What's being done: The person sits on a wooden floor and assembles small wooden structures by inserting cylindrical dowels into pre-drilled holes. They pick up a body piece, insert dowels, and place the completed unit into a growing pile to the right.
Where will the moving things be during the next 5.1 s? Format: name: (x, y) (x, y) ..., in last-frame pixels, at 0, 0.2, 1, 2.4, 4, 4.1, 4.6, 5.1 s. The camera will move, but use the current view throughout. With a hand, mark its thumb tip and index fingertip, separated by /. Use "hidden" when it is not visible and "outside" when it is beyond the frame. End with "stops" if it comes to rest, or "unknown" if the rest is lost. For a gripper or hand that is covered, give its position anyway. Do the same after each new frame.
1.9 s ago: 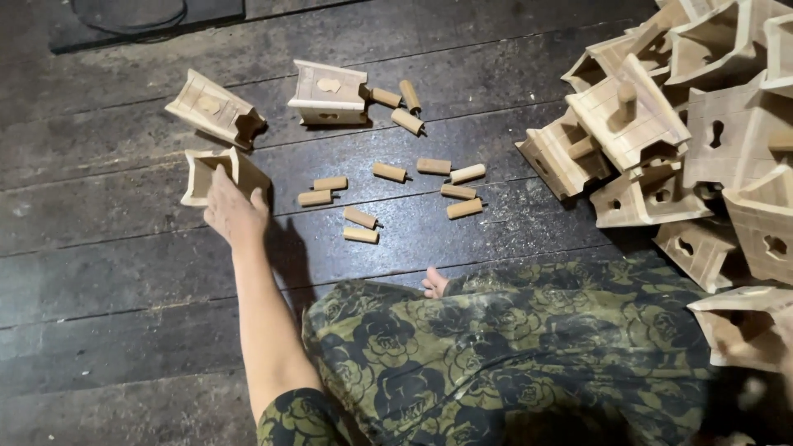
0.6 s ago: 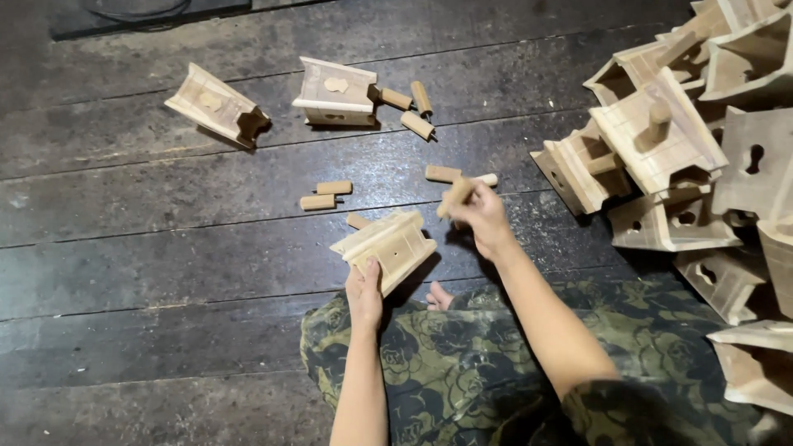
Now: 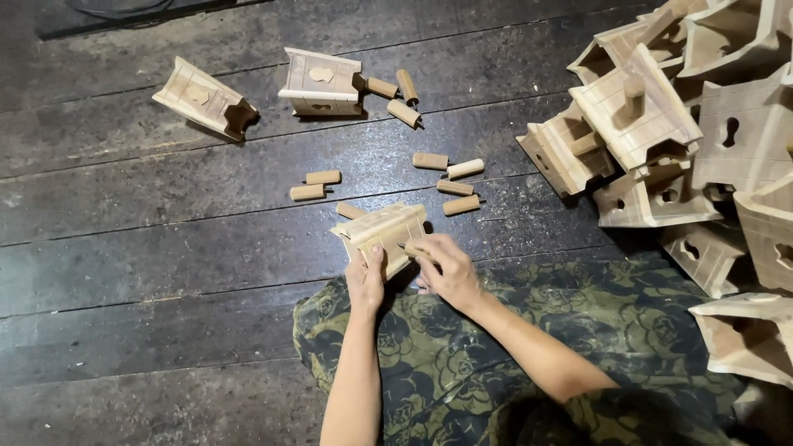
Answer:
carved wooden body piece: (384, 239) (387, 239) (394, 235) (397, 231) (398, 229) (401, 236) stops
wooden dowel with screw: (419, 251) (420, 255) (425, 254) (431, 253) (435, 257) (438, 265) stops
left hand: (378, 249)/(379, 250) (388, 253)/(384, 259) (407, 251)/(391, 267) (411, 252)/(400, 259) (418, 258)/(407, 258) (418, 255)/(405, 259) (415, 252)/(402, 258) (414, 250)/(405, 252)
right hand: (417, 256)/(411, 244) (418, 264)/(412, 246) (415, 269)/(418, 245) (421, 247)/(424, 265) (429, 248)/(428, 272) (434, 246)/(429, 264) (435, 250)/(427, 268) (438, 242)/(430, 265)

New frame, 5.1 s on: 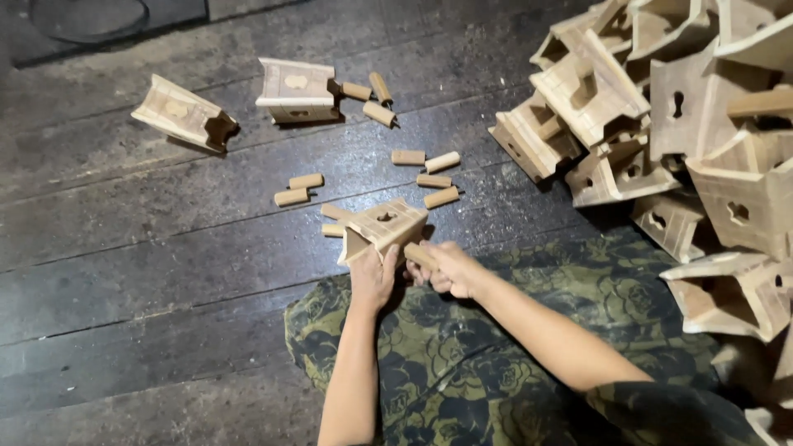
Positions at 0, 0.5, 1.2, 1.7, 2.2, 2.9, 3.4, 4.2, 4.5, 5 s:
left hand: (397, 244)/(389, 247) (401, 246)/(389, 252) (402, 247)/(391, 253) (402, 246)/(392, 254) (396, 247)/(390, 250) (401, 247)/(388, 255) (401, 249)/(391, 253) (399, 252)/(389, 264) (395, 252)/(394, 255) (393, 251)/(394, 250)
right hand: (420, 235)/(415, 258) (416, 241)/(412, 257) (412, 267)/(412, 246) (415, 265)/(409, 242) (413, 260)/(409, 241) (417, 241)/(413, 263) (416, 243)/(414, 262) (410, 253)/(413, 257) (406, 264)/(414, 250) (409, 264)/(410, 245)

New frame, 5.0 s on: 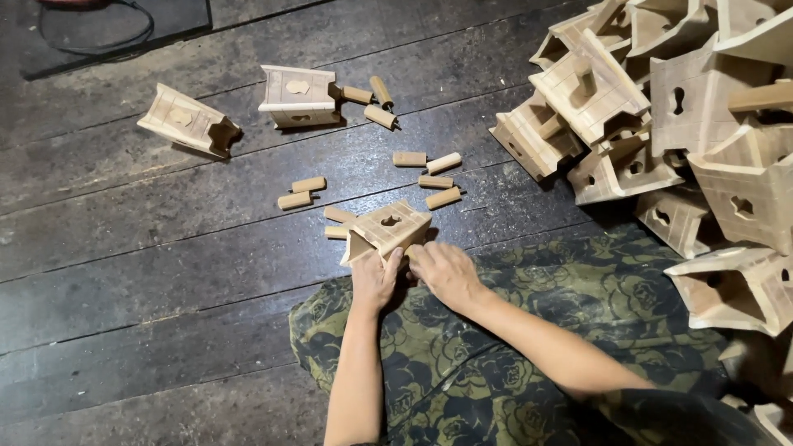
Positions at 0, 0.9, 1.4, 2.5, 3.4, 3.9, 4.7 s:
carved wooden body piece: (387, 233) (392, 236) (421, 253) (444, 260) (442, 266) stops
wooden dowel with screw: (415, 254) (419, 262) (448, 238) (478, 246) (471, 254) (473, 252) (467, 238)
left hand: (398, 255)/(399, 254) (409, 256)/(396, 271) (412, 277)/(400, 283) (469, 298)/(446, 292) (468, 300)/(438, 300) (469, 298)/(434, 299) (455, 302)/(427, 295)
right hand: (414, 268)/(414, 249) (415, 257)/(417, 273) (448, 201)/(448, 226) (484, 218)/(476, 217) (487, 208)/(478, 207) (485, 204)/(478, 209) (451, 248)/(449, 223)

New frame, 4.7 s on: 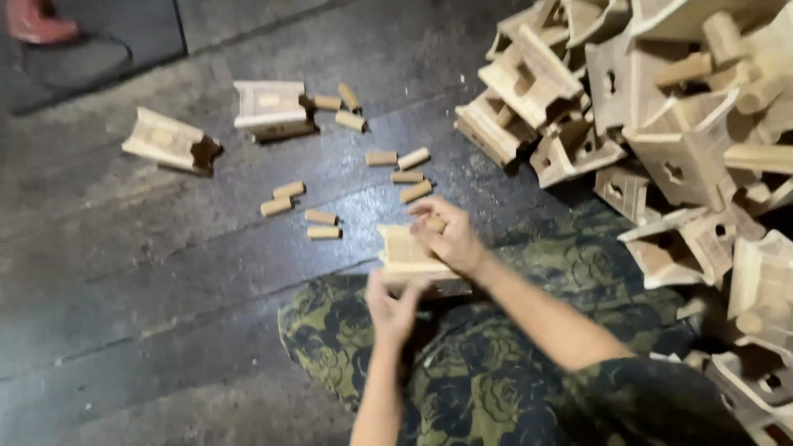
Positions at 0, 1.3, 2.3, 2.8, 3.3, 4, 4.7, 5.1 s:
carved wooden body piece: (421, 258) (753, 173) outside outside outside outside stops
wooden dowel with screw: (435, 228) (747, 199) outside outside outside outside stops
wooden body with dowel handle: (622, 84) (622, 84) (622, 84) (622, 84) (622, 84) (622, 84) outside outside
left hand: (434, 292)/(406, 288) (424, 293)/(395, 268) (699, 328)/(725, 267) (723, 295)/(747, 229) (712, 282)/(734, 219) (689, 249)/(673, 163) (694, 207)/(717, 130) (701, 206)/(719, 125)
right hand: (421, 238)/(417, 216) (645, 198)/(660, 196) outside outside outside outside outside outside

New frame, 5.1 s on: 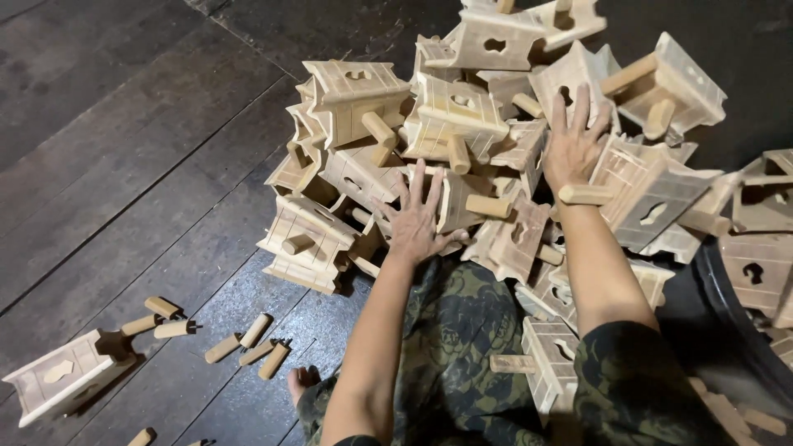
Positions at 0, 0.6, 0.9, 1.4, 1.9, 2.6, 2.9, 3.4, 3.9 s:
wooden body with dowel handle: (553, 362) (553, 362) (553, 362) (553, 362) (553, 362) (623, 407) (685, 262) hidden hidden
wooden body with dowel handle: hidden hidden hidden hidden hidden hidden (632, 359) (612, 349) (654, 172)
wooden body with dowel handle: (644, 198) (644, 198) (644, 198) (623, 175) (633, 159) hidden hidden hidden hidden
left hand: (469, 232)/(439, 171) (450, 258)/(417, 211) (468, 269)/(410, 220) (472, 237)/(437, 193) (454, 247)/(425, 200) (527, 372)/(531, 356) (514, 330)/(493, 291) (410, 380)/(400, 355) (403, 388)/(396, 368)
right hand: (555, 130)/(558, 95) (500, 185)/(504, 160) (542, 253)/(589, 227) (574, 187)/(622, 161) (586, 188)/(615, 169) (592, 358)/(576, 333) (690, 236)/(694, 204) (605, 375)/(615, 366) (633, 194)/(666, 211)

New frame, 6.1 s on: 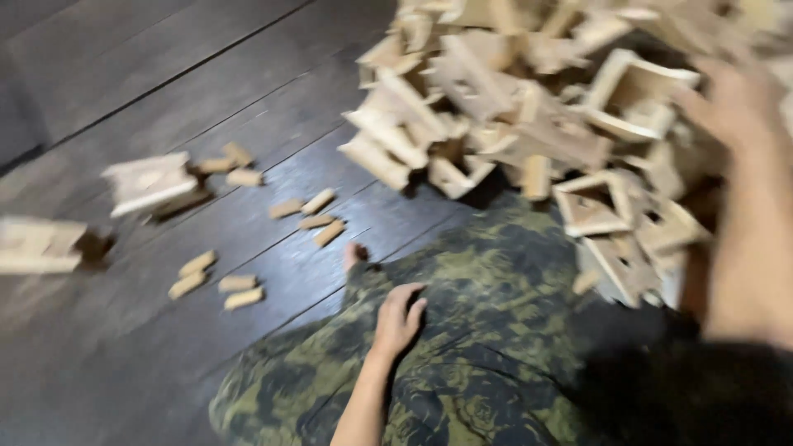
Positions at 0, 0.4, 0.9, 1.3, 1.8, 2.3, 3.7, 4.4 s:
carved wooden body piece: (151, 186) (151, 186) (151, 186) (164, 189) (218, 284) (156, 315) (292, 259) (260, 281)
wooden dowel with screw: (245, 177) (245, 177) (245, 177) (245, 177) (245, 177) (239, 184) (325, 221) (288, 263)
wooden dowel with screw: (197, 264) (197, 264) (197, 264) (204, 274) (192, 264) (173, 247) stops
wooden dowel with screw: (187, 285) (187, 285) (187, 285) (193, 292) (178, 287) (156, 278) stops
left hand: (420, 301)/(420, 286) (260, 299)/(250, 288) (189, 325)/(174, 343) (214, 279)/(183, 281) (185, 316)/(164, 301) (141, 333)/(130, 339) (277, 302)/(279, 292) (219, 273)/(232, 274)
right hand: (680, 93)/(700, 60) (524, 124)/(534, 98) (237, 225)/(214, 193) (185, 212)/(154, 164) (218, 285)/(203, 245) (249, 180)/(242, 158) (324, 222)/(328, 236) (280, 284)/(282, 259)

